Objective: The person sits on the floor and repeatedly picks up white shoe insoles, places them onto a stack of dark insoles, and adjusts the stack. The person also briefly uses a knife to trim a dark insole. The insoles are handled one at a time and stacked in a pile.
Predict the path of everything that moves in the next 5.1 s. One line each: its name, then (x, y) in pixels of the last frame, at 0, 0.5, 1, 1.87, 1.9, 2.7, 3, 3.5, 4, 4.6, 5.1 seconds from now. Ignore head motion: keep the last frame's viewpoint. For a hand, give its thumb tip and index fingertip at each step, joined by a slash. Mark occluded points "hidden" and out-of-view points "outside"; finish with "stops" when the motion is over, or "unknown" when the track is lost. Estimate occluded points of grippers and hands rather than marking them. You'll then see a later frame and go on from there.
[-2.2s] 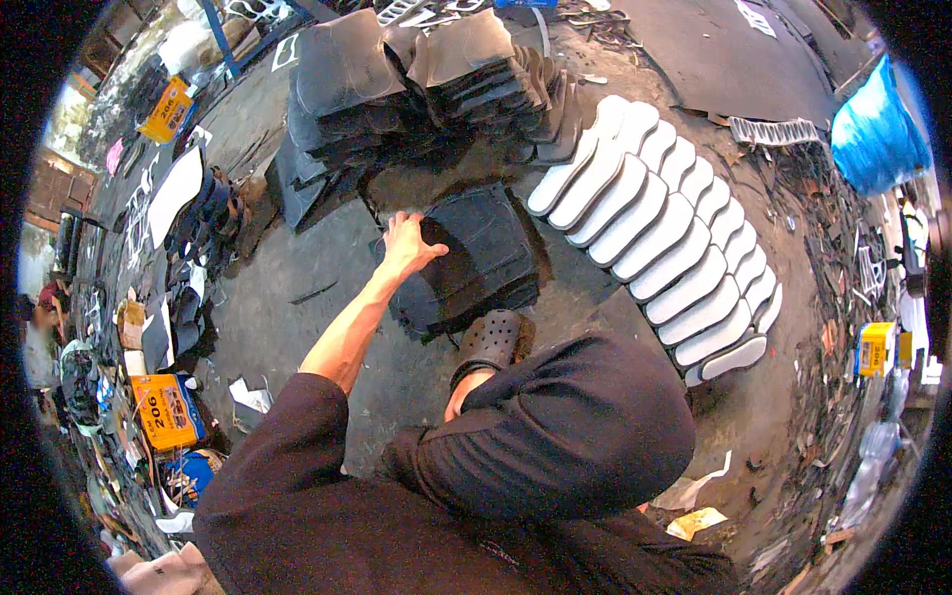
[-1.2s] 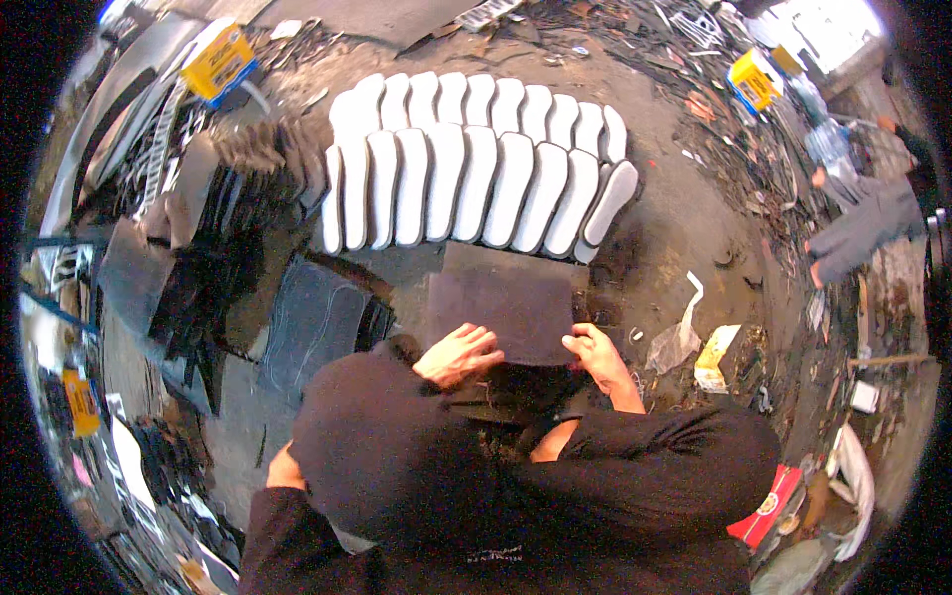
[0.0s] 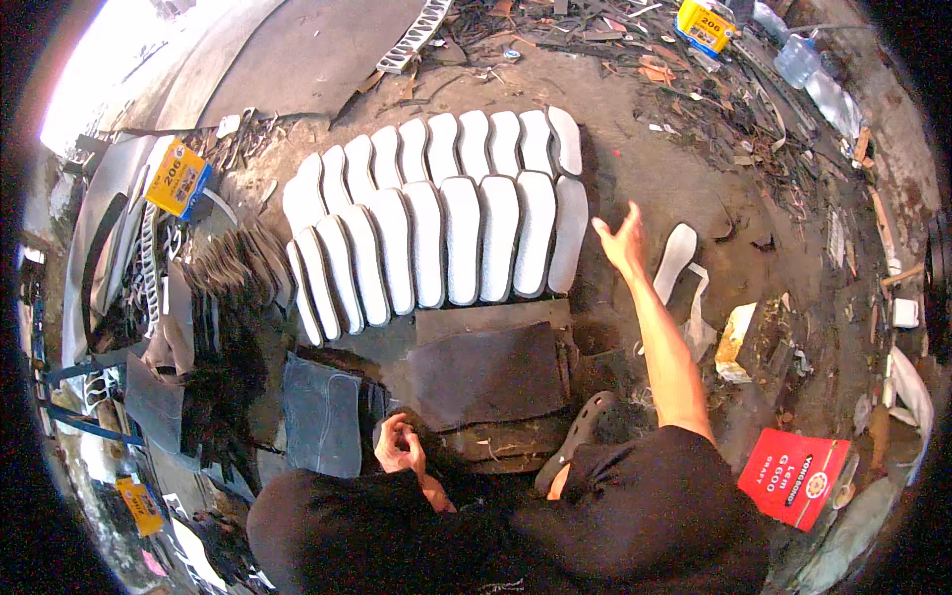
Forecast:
white insole with dark underside: (675, 260) (675, 260) (675, 260) (675, 260) (675, 260) (675, 260) (675, 260) (675, 260) (675, 260) (703, 258) (690, 290)
white insole with dark underside: (565, 141) (559, 140) (618, 197) (688, 354) (682, 356) (500, 387) (500, 387) (498, 386) (495, 386) (495, 407) (517, 390)
left hand: (404, 427)/(400, 415) (402, 434)/(396, 422) (425, 425)/(407, 407) (441, 363)/(443, 369) (444, 363)/(446, 369) (435, 393)/(427, 386) (437, 404)/(430, 398) (437, 402)/(428, 396) (446, 407)/(432, 379) (456, 415)/(443, 371) (499, 368)/(513, 358)
right hand: (595, 220)/(632, 201) (546, 162)/(566, 168) (622, 202)/(611, 186) (624, 360)/(638, 308) (621, 361)/(636, 306) (563, 371)/(568, 355) (565, 371)/(568, 349) (563, 371)/(565, 348) (582, 334)/(602, 308) (685, 289)/(704, 272) (717, 341)/(736, 329)

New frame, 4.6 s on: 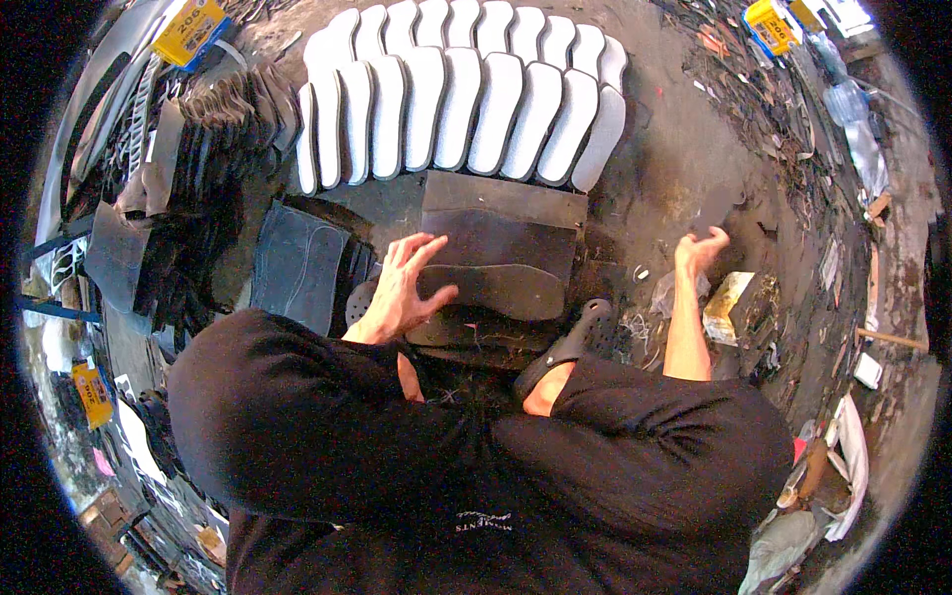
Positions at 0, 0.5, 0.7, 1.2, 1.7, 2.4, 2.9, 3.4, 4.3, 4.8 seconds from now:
dark rectangular rubber sheet: (498, 250) (501, 248) (496, 257) (490, 268) (490, 268) (490, 268) (490, 268) (490, 268) (486, 244) (458, 216)
white insole with dark underside: (714, 213) (705, 230) (710, 225) (520, 234) (495, 243) (495, 242) (496, 244) (475, 238) (487, 223) hidden
white insole with dark underside: (491, 289) (513, 279) (502, 295) (486, 296) (486, 296) (486, 296) (486, 296) (486, 296) (488, 258) hidden
left hand: (446, 290)/(444, 237) (500, 250)/(519, 242) (493, 261)/(513, 259) (430, 218)/(432, 202) (424, 252)/(415, 240) (426, 250)/(416, 238) (429, 246)/(417, 250) (450, 268)/(417, 217) (393, 261)/(396, 238) (391, 312)/(402, 287)
right hand: (690, 235)/(711, 226) (720, 286)/(736, 283) (722, 300)/(718, 287) (591, 256)/(602, 244) (565, 261)/(575, 250) (564, 260)/(572, 250) (564, 256)/(578, 250) (514, 271)/(524, 229) (600, 241)/(595, 237) (593, 188)/(562, 183)

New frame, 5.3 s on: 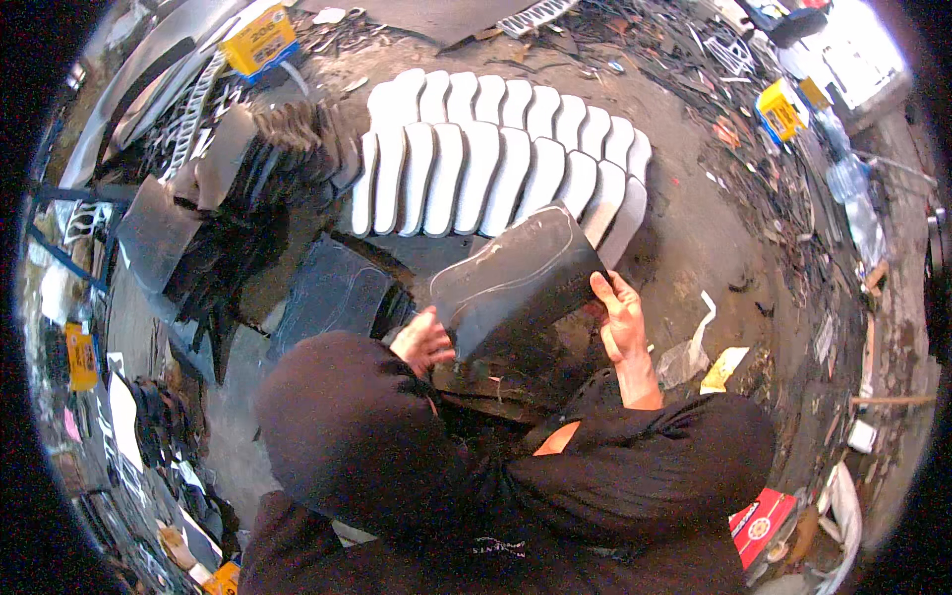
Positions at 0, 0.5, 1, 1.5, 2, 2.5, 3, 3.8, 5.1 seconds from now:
dark rectangular rubber sheet: (518, 280) (291, 147) (464, 173) (510, 262) (517, 267) (517, 262) (196, 163) (226, 155) (226, 155)
dark rectangular rubber sheet: (333, 293) (333, 293) (333, 293) (333, 293) (333, 293) (333, 293) (333, 293) (331, 292) (517, 322)
left hand: (428, 315)/(431, 311) (307, 223)/(314, 216) (446, 278)/(418, 291) (450, 239)/(408, 188) (534, 216)/(479, 185) (460, 292)/(462, 267) (190, 192)/(204, 200) (348, 317)/(343, 313) (413, 237)/(395, 221)
right hand: (597, 277)/(589, 270) (588, 306)/(571, 300) (591, 205)/(551, 206) (589, 186)/(585, 233) (589, 207)/(555, 215) (606, 208)/(593, 198) (549, 258)/(523, 272) (575, 314)/(577, 301) (606, 340)/(614, 338)

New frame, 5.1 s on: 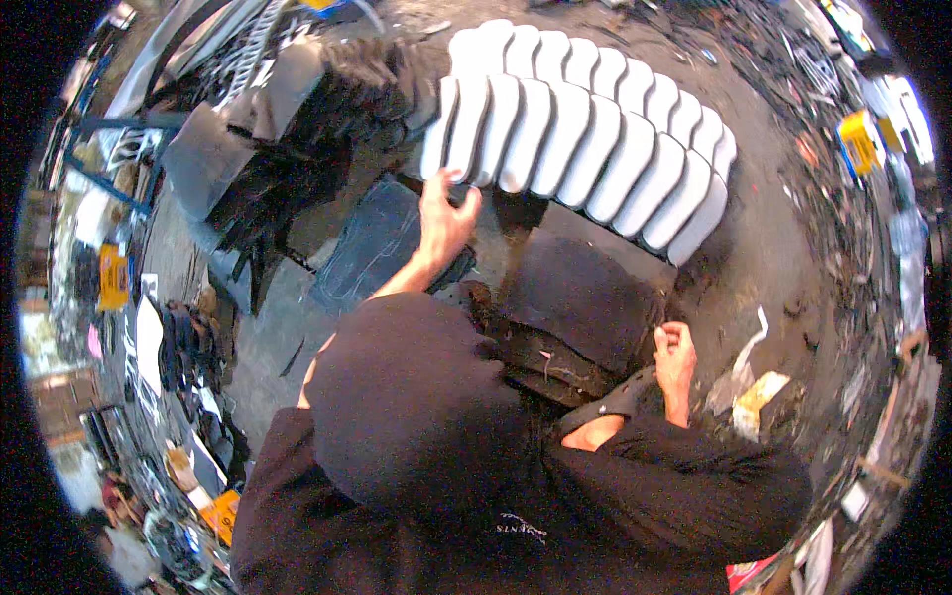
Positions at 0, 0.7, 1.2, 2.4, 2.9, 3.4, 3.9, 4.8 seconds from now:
dark rectangular rubber sheet: (577, 299) (577, 299) (577, 299) (568, 298) (583, 286) (582, 278) stops
white insole with dark underside: (439, 128) (414, 115) (404, 113) (637, 289) (658, 262) (581, 316) stops
left hand: (476, 193)/(458, 173) (420, 142)/(398, 144) (403, 137)/(394, 145) (504, 320)/(528, 298) (526, 289)/(525, 292) (513, 301)/(506, 296) stops
right hand: (658, 330)/(665, 330) (648, 332)/(651, 329) (649, 349)/(650, 344) (685, 335)/(677, 324) (712, 317)/(715, 299) (641, 320)/(651, 311) (642, 325)/(649, 312) (636, 318)/(656, 318)

